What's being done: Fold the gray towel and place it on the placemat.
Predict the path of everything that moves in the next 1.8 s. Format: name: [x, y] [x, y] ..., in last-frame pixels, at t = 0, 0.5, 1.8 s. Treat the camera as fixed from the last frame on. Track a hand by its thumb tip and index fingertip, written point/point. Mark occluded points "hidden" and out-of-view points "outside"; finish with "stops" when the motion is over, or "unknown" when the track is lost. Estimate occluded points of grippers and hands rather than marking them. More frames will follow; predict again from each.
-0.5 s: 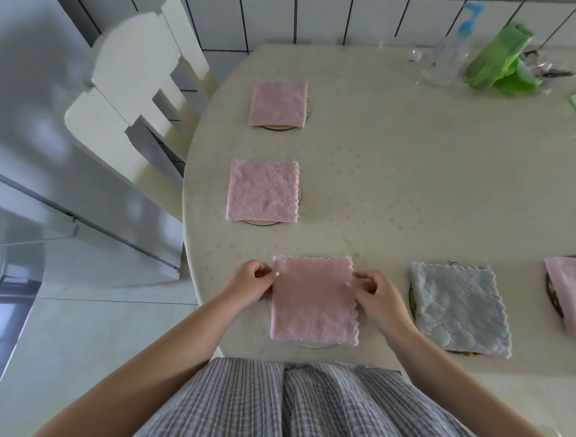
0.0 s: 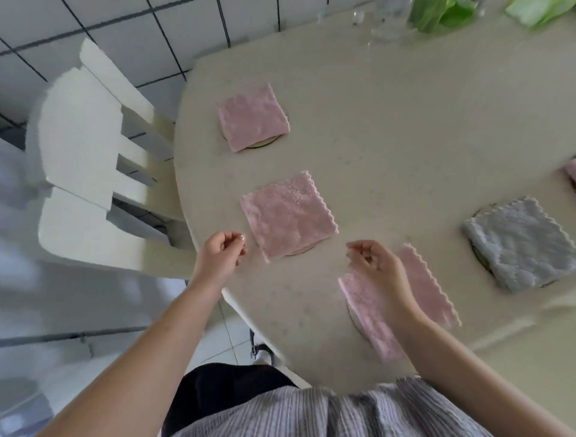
left hand: [240, 237]/[244, 239] [248, 198]/[246, 194] [262, 204]/[263, 186]
right hand: [352, 254]/[347, 246] [307, 253]/[315, 238] [298, 282]/[306, 233]

